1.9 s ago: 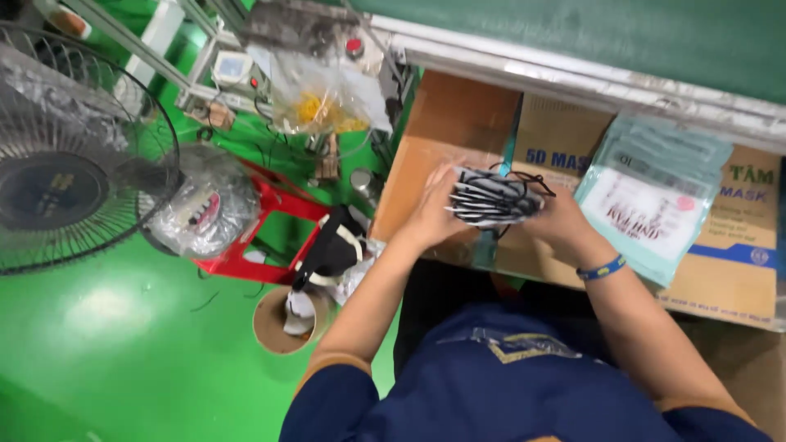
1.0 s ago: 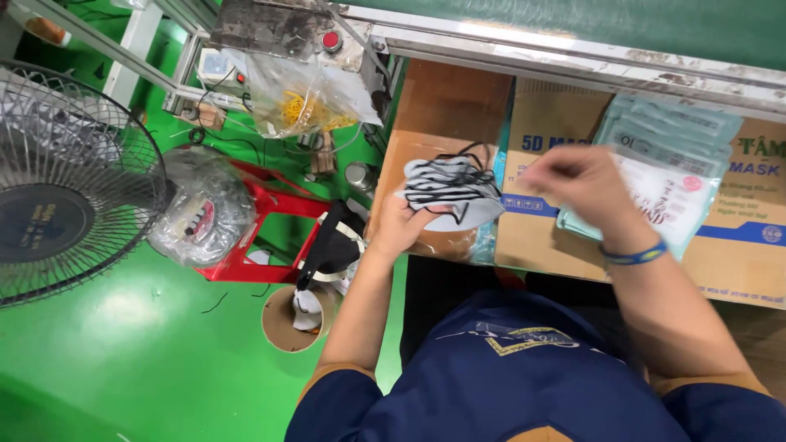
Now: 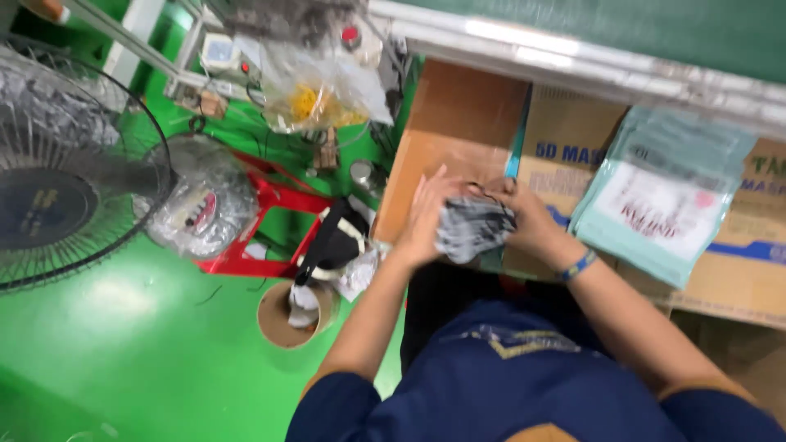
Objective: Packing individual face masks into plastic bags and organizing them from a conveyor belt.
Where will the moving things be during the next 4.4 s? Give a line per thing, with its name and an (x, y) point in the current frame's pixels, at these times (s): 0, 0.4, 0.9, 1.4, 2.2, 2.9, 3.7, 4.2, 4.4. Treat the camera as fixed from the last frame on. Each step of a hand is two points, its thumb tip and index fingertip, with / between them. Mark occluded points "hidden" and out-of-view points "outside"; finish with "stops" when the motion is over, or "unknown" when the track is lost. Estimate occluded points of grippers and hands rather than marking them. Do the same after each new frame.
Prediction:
stack of gray masks: (474, 226) (493, 197) (469, 192) (569, 296) (594, 185) (596, 272) outside outside outside
teal plastic mask bag: (657, 206) (657, 206) (657, 206) (659, 183) (694, 195) (623, 256) outside outside outside
left hand: (463, 217)/(456, 184) (470, 201)/(466, 168) (453, 189)/(461, 170) (548, 278)/(552, 271) (560, 201)/(563, 185) (566, 251)/(564, 234) (579, 190)/(583, 159) outside outside
right hand: (481, 216)/(479, 198) (490, 211)/(482, 193) (592, 221)/(588, 208) (614, 226)/(618, 214) (566, 222)/(584, 178) (597, 257)/(597, 241) (722, 217)/(721, 214) (762, 150)/(781, 128) (746, 143)/(753, 127)

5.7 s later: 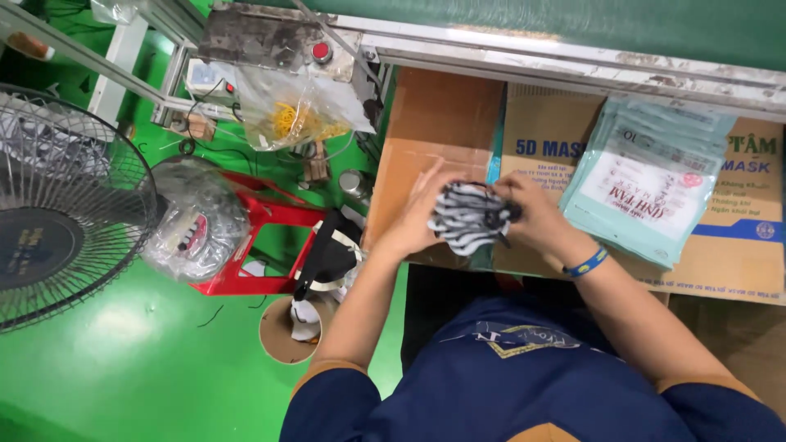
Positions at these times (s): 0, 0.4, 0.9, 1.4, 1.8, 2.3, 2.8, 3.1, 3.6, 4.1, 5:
stack of gray masks: (472, 217) (487, 221) (514, 226) (543, 272) (548, 341) (571, 345) (530, 242) (519, 229) (497, 201) (550, 257) (577, 208)
single gray mask: hidden hidden hidden (501, 225) (477, 215) (487, 227) hidden hidden hidden hidden hidden
teal plastic mask bag: (641, 190) (641, 190) (641, 190) (641, 190) (641, 190) (641, 190) (641, 190) (641, 190) (641, 190) (641, 190) (643, 234)
left hand: (462, 228)/(459, 177) (465, 229)/(467, 188) (488, 218)/(480, 212) (488, 228)/(487, 216) (428, 180)/(439, 200) (445, 185)/(462, 187) (489, 222)/(515, 222) (484, 250)/(493, 197) (471, 228)/(452, 166) (517, 260)/(541, 224) (552, 198)/(571, 177)
right hand: (499, 226)/(489, 194) (496, 219)/(487, 203) (518, 248)/(512, 232) (553, 257)/(540, 219) (568, 313)/(552, 294) (593, 334)/(569, 300) (540, 276)/(541, 230) (536, 240)/(532, 213) (498, 228)/(486, 203) (608, 237)/(615, 226) (620, 197)/(608, 180)

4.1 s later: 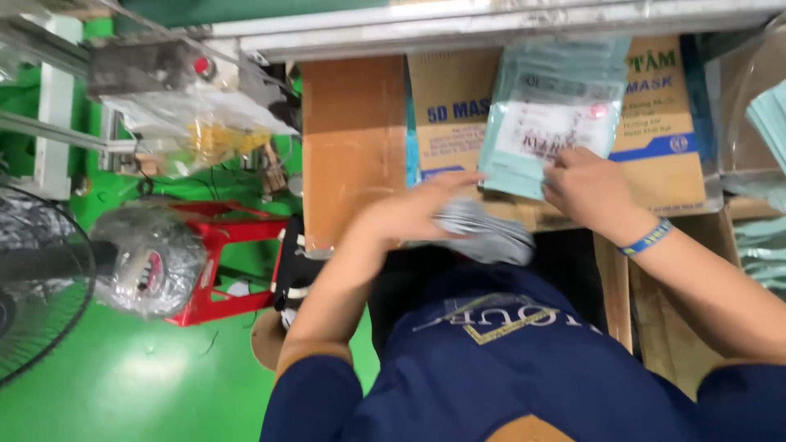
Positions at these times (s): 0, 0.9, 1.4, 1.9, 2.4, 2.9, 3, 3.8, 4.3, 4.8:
stack of gray masks: (485, 231) (496, 177) (518, 123) (529, 235) (546, 201) (566, 164) (612, 24) outside hidden hidden
teal plastic mask bag: (550, 129) (566, 188) (550, 106) (531, 226) (520, 235) (564, 137) outside outside hidden hidden
stack of gray masks: hidden hidden hidden outside outside outside outside outside (361, 191) (375, 206)
left hand: (462, 239)/(478, 197) (479, 170)/(492, 144) (487, 157)/(495, 141) (511, 227)/(511, 213) (521, 232)/(516, 208) (504, 127)/(485, 114) (453, 47)/(428, 21) outside (393, 211)/(366, 137) (391, 202)/(373, 165)
right hand: (548, 192)/(552, 180) (541, 154)/(526, 139) (493, 181)/(496, 134) (544, 220)/(536, 201) (556, 219)/(541, 202) (599, 123)/(590, 114) (610, 97)/(606, 78) (429, 87)/outside (402, 201)/(400, 145) (427, 199)/(400, 168)

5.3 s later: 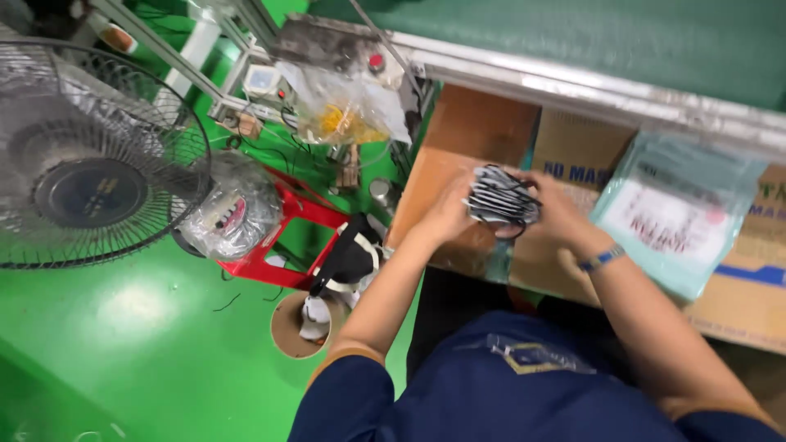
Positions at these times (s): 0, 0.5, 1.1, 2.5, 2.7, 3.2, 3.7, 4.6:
stack of gray masks: (501, 199) (515, 173) (527, 205) (619, 245) (650, 209) (653, 214) (676, 314) (637, 284)
teal plastic mask bag: (669, 221) (669, 221) (669, 221) (700, 229) (751, 230) (697, 205) (649, 301) (640, 268)
left hand: (490, 213)/(489, 179) (495, 197)/(497, 158) (513, 217)/(510, 203) (577, 235)/(593, 223) (603, 220)/(607, 204) (609, 238)/(623, 226) (641, 312)/(640, 298) (607, 233)/(602, 217)
right hand: (508, 228)/(519, 176) (510, 209)/(515, 182) (639, 250)/(638, 235) (670, 234)/(662, 213) (617, 230)/(637, 190) (635, 234)/(648, 199) (663, 322)/(657, 273) (678, 232)/(673, 229)

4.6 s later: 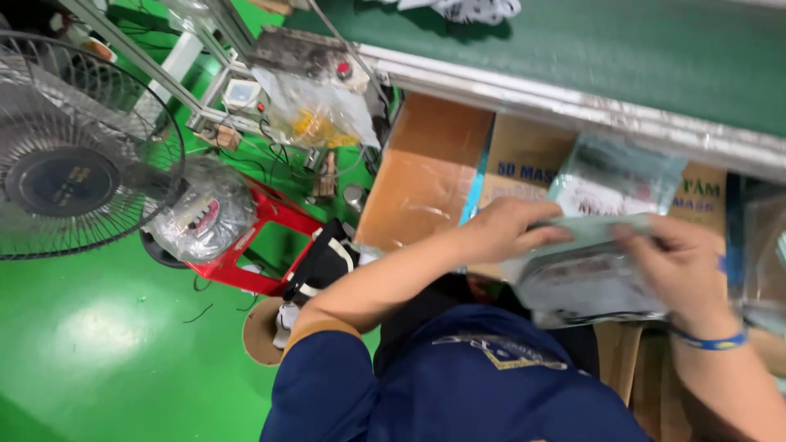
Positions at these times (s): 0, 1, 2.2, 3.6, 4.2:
stack of gray masks: (587, 282) outside hidden hidden hidden
teal plastic mask bag: (589, 268) outside hidden hidden hidden
stack of gray masks: (473, 10) (588, 32) (473, 221) (522, 254) (579, 313)
teal plastic mask bag: (608, 190) (608, 190) (608, 190) (608, 190) (620, 202)
left hand: (559, 235)/(554, 220) (562, 38)/(545, 8) (460, 236)/(463, 193) (488, 254)/(500, 223) (555, 306)/(563, 296)
right hand: (623, 233)/(619, 230) (539, 149)/(621, 59) (479, 232)/(484, 205) (543, 260)/(541, 239) (621, 240)/(619, 225)

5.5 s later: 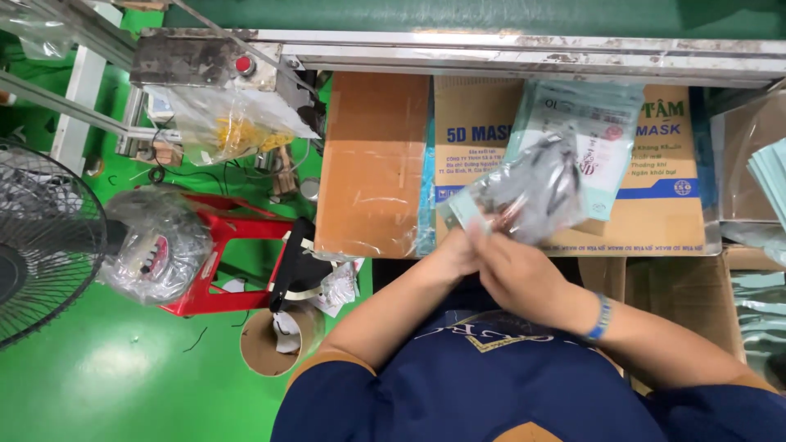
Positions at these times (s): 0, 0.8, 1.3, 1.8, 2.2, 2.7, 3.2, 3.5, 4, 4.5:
stack of gray masks: (531, 190) (523, 273) (530, 175) outside outside hidden hidden hidden hidden hidden
teal plastic mask bag: (518, 194) (524, 263) (531, 160) outside outside hidden hidden hidden hidden hidden
stack of gray masks: hidden hidden outside outside outside (403, 137) (409, 196) (418, 200) (457, 140) (483, 215)
left hand: (507, 217)/(520, 195) (499, 255)/(496, 243) (528, 137)/(499, 133) outside outside (417, 173)/(407, 120) (421, 228)/(394, 163) (419, 227)/(406, 173) (445, 193)/(443, 144) (458, 220)/(468, 188)
right hand: (497, 252)/(490, 206) (543, 244)/(536, 236) (600, 118)/(593, 116) outside (464, 75)/outside (436, 152)/(441, 124) (424, 204)/(430, 166) (435, 230)/(433, 183) (458, 190)/(458, 158) (561, 199)/(564, 186)

